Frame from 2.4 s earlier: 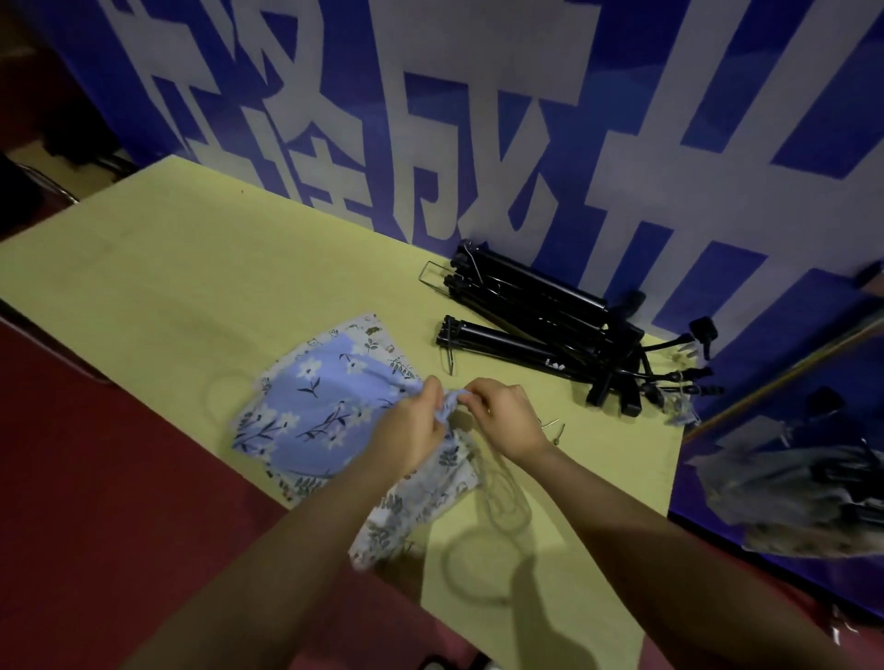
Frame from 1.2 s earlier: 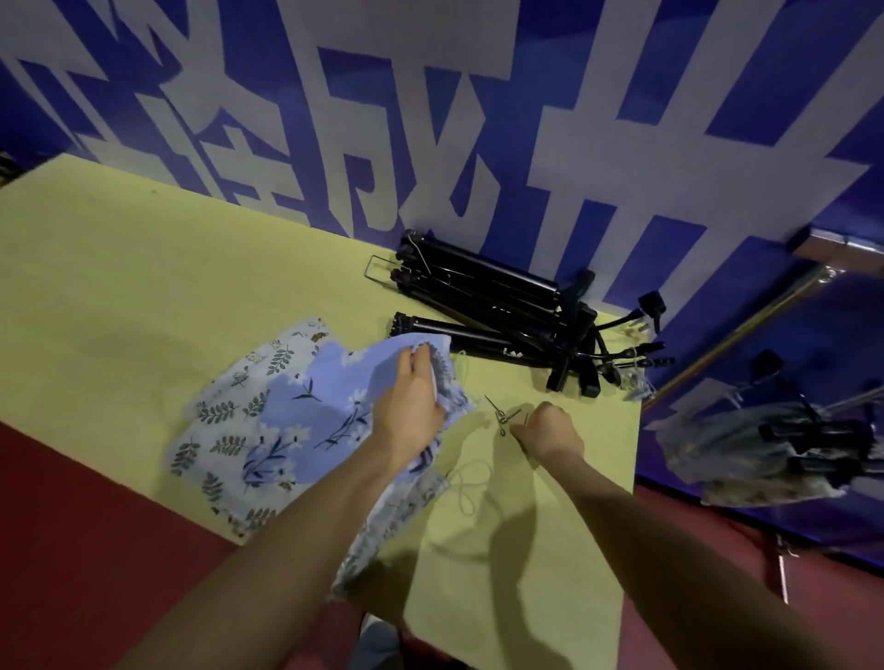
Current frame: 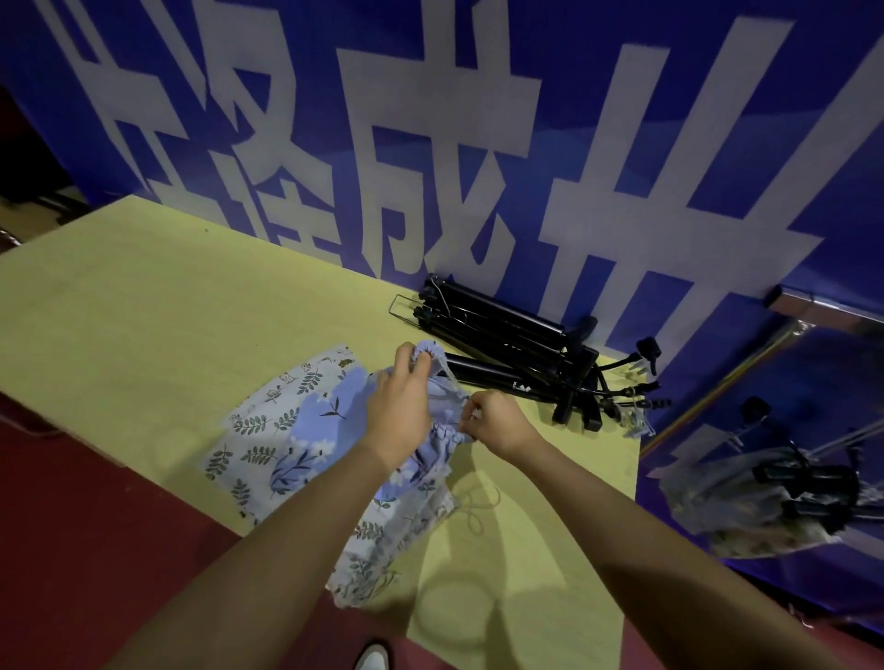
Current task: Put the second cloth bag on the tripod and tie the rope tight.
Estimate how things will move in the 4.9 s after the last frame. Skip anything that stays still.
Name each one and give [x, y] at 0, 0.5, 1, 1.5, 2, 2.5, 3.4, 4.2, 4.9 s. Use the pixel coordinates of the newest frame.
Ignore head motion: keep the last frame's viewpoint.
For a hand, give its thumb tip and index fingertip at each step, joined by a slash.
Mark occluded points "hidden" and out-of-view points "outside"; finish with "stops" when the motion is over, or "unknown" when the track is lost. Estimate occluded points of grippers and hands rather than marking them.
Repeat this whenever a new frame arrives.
blue floral drawstring bag: [348, 428] [347, 424] [396, 423] [403, 422] [406, 425] [406, 424] [393, 442] [377, 442] [368, 427]
black tripod-like pump with hose: [497, 345] [497, 345] [488, 340] [486, 342] [500, 300] [539, 298] [533, 387] [508, 339] [482, 335]
left hand: [415, 402]/[426, 362] [422, 390]/[428, 349] [432, 349]/[429, 330] [423, 354]/[425, 336] [429, 354]/[430, 328] [433, 352]/[437, 312] [423, 380]/[412, 312] [418, 380]/[441, 326] [383, 364]/[420, 304]
right hand: [463, 420]/[465, 419] [470, 386]/[463, 382] [488, 356]/[502, 334] [498, 359]/[500, 336] [492, 320]/[507, 282] [535, 324]/[548, 293] [540, 417]/[534, 379] [514, 361]/[491, 327] [501, 375]/[481, 340]

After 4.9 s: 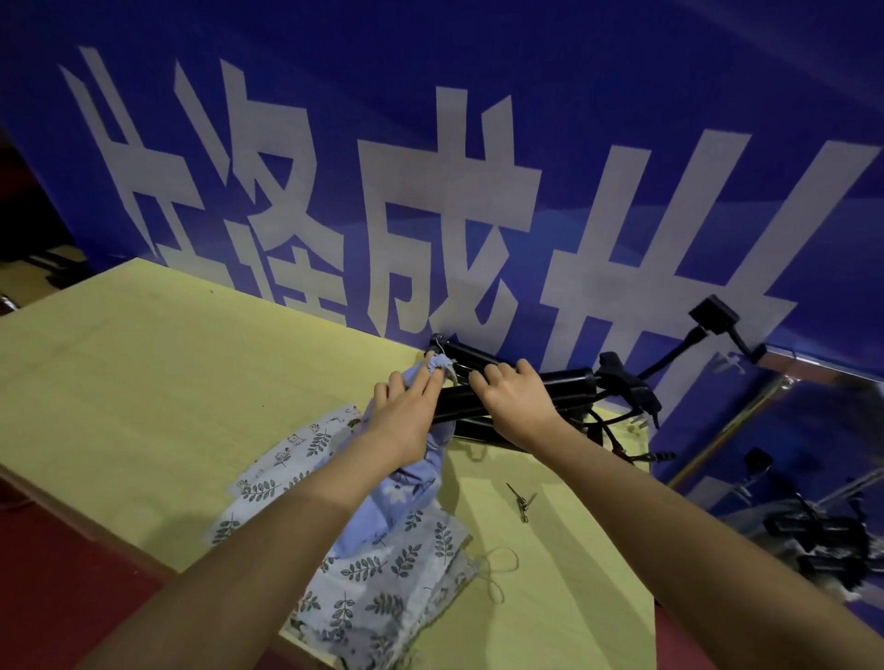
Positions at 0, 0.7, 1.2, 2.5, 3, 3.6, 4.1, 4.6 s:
blue floral drawstring bag: [389, 490] [393, 479] [380, 485] [392, 490] [403, 440] [414, 401] [402, 405] [384, 407]
black tripod-like pump with hose: [497, 395] [477, 357] [427, 326] [427, 371] [442, 322] [440, 302] [440, 293] [420, 292]
left hand: [403, 425]/[437, 366] [438, 394]/[429, 381] [415, 382]/[405, 369] [427, 316]/[415, 298] [449, 277]/[441, 271] [435, 300]/[428, 290] [453, 298]/[431, 283] [436, 298]/[425, 276]
right hand: [516, 434]/[496, 400] [470, 403]/[471, 380] [482, 359]/[483, 375] [438, 358]/[442, 360] [509, 222]/[501, 257] [498, 155]/[499, 213] [463, 150]/[469, 208] [473, 149]/[467, 201]

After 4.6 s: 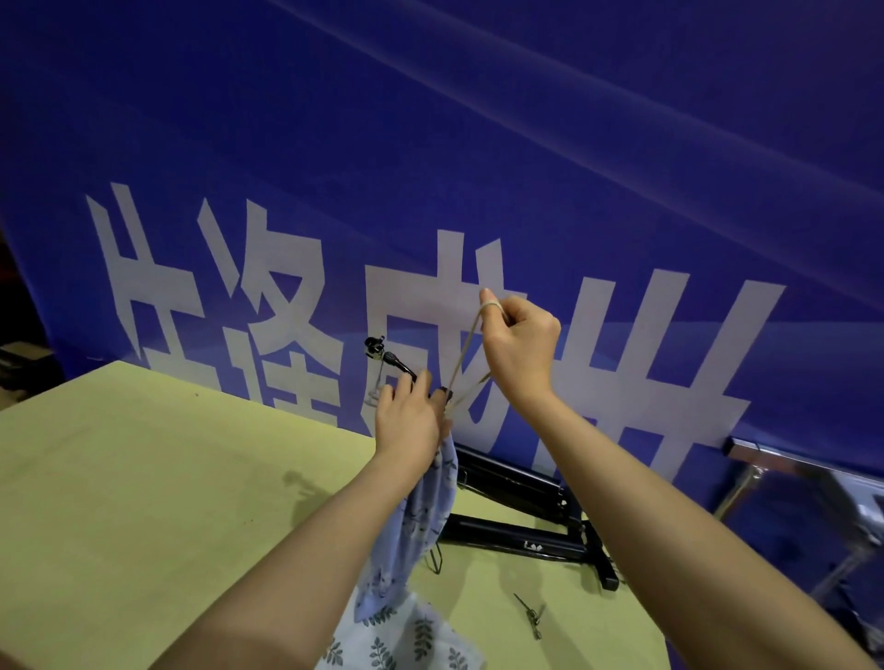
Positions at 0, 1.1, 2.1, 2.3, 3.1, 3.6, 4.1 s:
blue floral drawstring bag: [414, 522] outside outside outside outside outside outside
black tripod-like pump with hose: [435, 403] [705, 546] outside outside [878, 669] stops
left hand: [450, 409]/[437, 388] outside/[776, 598] outside outside outside outside [826, 654]/outside
right hand: [487, 293]/[483, 332] outside outside outside outside outside outside

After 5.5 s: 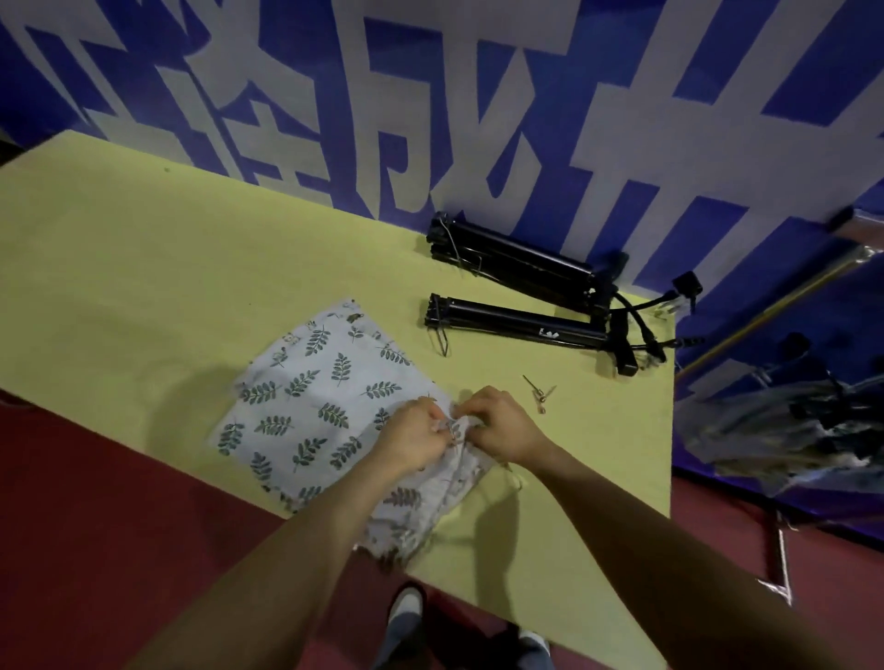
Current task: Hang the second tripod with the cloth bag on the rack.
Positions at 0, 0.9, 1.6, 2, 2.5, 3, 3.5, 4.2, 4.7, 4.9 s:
white leaf-print drawstring bag: [331, 414] [317, 364] [415, 322] [423, 335] [398, 332] [387, 290] [386, 283] [391, 327] [349, 416] [338, 450]
black tripod-like pump with white lettering: [525, 326] [525, 326] [525, 326] [525, 326] [525, 326] [518, 321] [522, 315] [596, 298] [574, 373] [552, 380]
left hand: [445, 429]/[443, 423] [430, 353]/[470, 303] [473, 395]/[494, 314] [464, 385]/[493, 313] [459, 373]/[473, 304] [468, 326]/[476, 306] [459, 330]/[471, 311] [476, 335]/[487, 301] [476, 370]/[474, 316] [450, 367]/[455, 280]
right hand: [469, 436]/[455, 420] [499, 322]/[490, 316] [563, 393]/[553, 384] [576, 384]/[563, 381] [503, 343]/[498, 343] [522, 334]/[524, 304] [523, 320]/[535, 304] [576, 317]/[597, 296] [560, 393]/[571, 372] [549, 403]/[555, 379]

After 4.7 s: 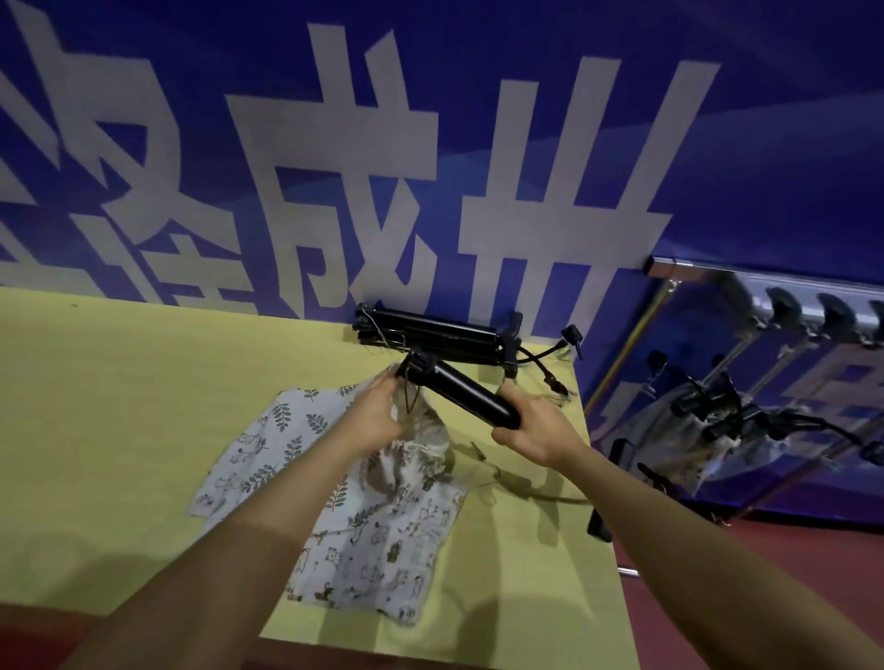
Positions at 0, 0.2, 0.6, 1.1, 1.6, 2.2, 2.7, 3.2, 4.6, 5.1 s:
white leaf-print drawstring bag: [325, 449] [334, 466] [322, 456] [348, 443] [331, 447] [349, 439] [343, 452] [343, 454] [312, 418] [337, 401]
black tripod-like pump with white lettering: [497, 410] [481, 421] [457, 392] [413, 324] [388, 314] [399, 316] [382, 359] [380, 355] [400, 311] [395, 323]
left hand: [417, 427]/[406, 382] [394, 429]/[385, 354] [401, 419]/[410, 355] [398, 375]/[379, 372] [379, 375]/[361, 352] [393, 365]/[366, 344] [358, 359]/[362, 319] [386, 305]/[386, 288] [403, 260]/[387, 253] [398, 292]/[394, 311]
right hand: [491, 430]/[495, 410] [484, 441]/[484, 419] [464, 412]/[446, 389] [419, 392]/[429, 374] [397, 382]/[397, 387] [395, 318]/[406, 289] [371, 378]/[396, 346] [417, 371]/[396, 353] [345, 159]/[387, 202] [410, 77]/[420, 118]

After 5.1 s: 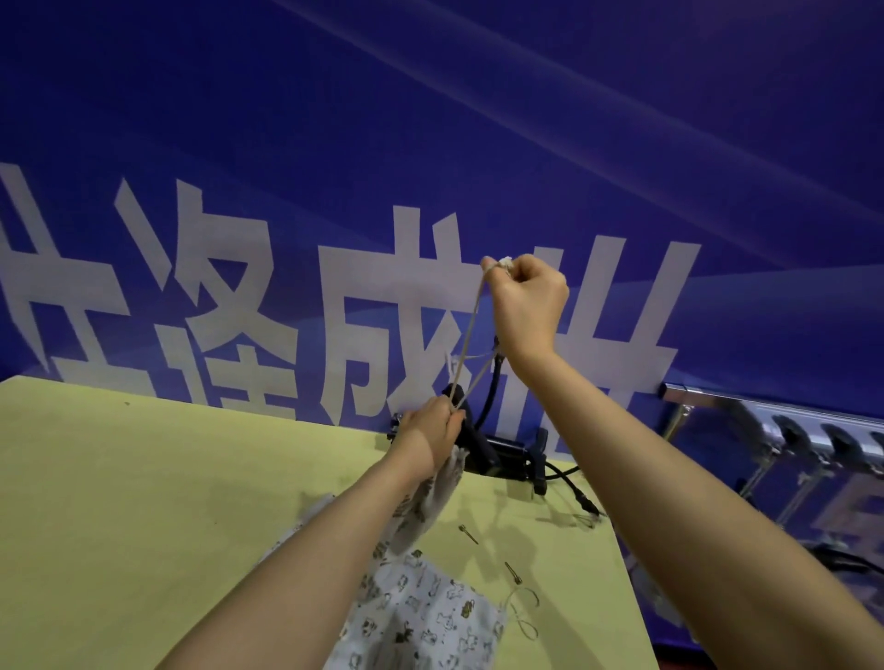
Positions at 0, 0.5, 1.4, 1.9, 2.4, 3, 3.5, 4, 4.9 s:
white leaf-print drawstring bag: [421, 504] [440, 510] [847, 629] outside outside outside [850, 594] [833, 613] [833, 613]
black tripod-like pump with white lettering: [470, 435] [511, 413] outside outside outside outside outside [876, 589] [876, 589]
left hand: [457, 407]/[452, 424] [492, 379]/[480, 387] outside outside outside outside outside outside [696, 579]/[701, 583]
right hand: [491, 258]/[502, 287] [555, 224]/[560, 262] outside outside outside outside outside outside [748, 563]/[746, 577]

